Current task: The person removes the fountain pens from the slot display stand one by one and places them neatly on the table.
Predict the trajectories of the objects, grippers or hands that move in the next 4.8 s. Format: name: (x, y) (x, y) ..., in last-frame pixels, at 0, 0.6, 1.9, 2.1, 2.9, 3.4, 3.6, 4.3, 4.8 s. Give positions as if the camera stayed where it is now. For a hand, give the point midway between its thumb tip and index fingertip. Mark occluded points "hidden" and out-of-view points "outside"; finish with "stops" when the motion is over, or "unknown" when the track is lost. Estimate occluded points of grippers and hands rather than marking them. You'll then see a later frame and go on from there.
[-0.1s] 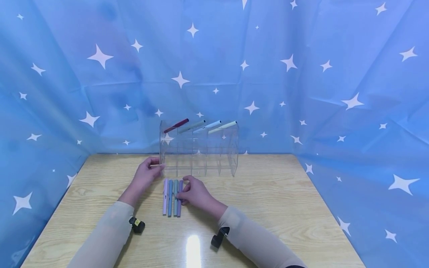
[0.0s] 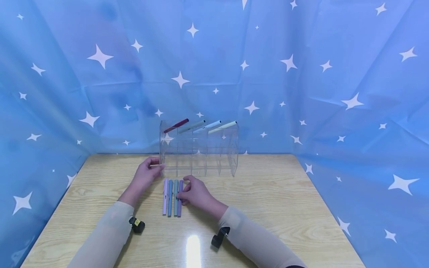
pale mint fountain pen: (223, 127) (223, 127) (222, 127) (222, 127) (225, 125) (238, 121) (238, 125) (233, 139) (228, 145)
right hand: (185, 188) (189, 186) (231, 125) (228, 125) (229, 123) (242, 119) (245, 121) (238, 134) (237, 134)

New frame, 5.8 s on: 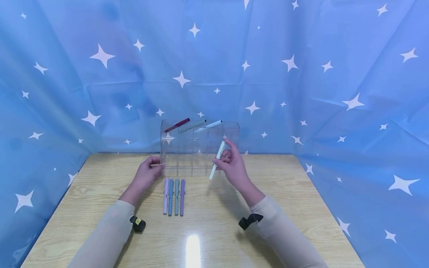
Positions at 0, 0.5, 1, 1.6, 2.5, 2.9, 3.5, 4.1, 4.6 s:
pale mint fountain pen: (217, 160) (199, 183) (192, 192) (189, 194) stops
right hand: (223, 149) (203, 171) (196, 180) (193, 183) (190, 187) (191, 187) (193, 186) (201, 169) (223, 133)

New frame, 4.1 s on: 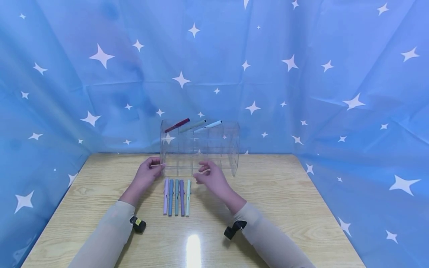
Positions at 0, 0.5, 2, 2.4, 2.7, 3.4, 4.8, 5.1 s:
light blue fountain pen: (208, 126) (208, 126) (207, 125) (213, 123) (219, 121) (217, 135) (202, 174) (198, 184)
right hand: (201, 169) (223, 133) (209, 124) (216, 121) (225, 118) (224, 128) (208, 165) (204, 173)

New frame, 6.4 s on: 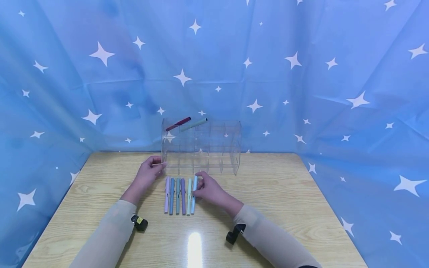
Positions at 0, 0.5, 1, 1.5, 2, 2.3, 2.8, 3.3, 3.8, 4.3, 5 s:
grey-green fountain pen: (194, 125) (194, 125) (194, 125) (194, 125) (194, 125) (194, 125) (193, 124) (195, 123) (210, 117) (214, 130) (211, 144)
right hand: (199, 184) (199, 185) (199, 186) (205, 164) (211, 126) (205, 121) (197, 123) (199, 121) (214, 115) (218, 125) (217, 136)

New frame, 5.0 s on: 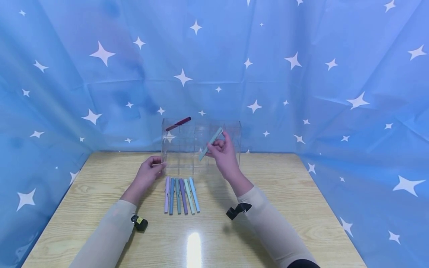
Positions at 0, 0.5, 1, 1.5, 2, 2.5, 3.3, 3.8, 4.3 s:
grey-green fountain pen: (211, 144) (210, 157) (208, 163) (201, 185) (199, 194) (197, 195) stops
right hand: (217, 136) (218, 147) (215, 154) (206, 175) (203, 184) (202, 185) (202, 186) (204, 186) (205, 169)

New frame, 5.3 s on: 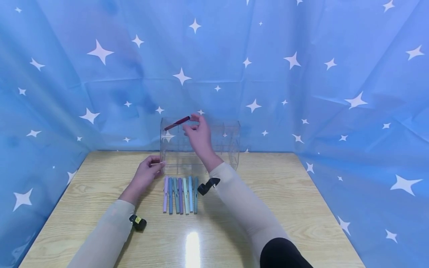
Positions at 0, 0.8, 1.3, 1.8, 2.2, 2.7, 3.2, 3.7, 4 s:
dark red fountain pen: (177, 124) (176, 123) (177, 122) (186, 116) (190, 125) (193, 135) (197, 145) (200, 157) (203, 163)
right hand: (192, 119) (181, 121) (179, 122) (189, 114) (194, 120) (196, 130) (207, 135) (208, 146) (210, 153)

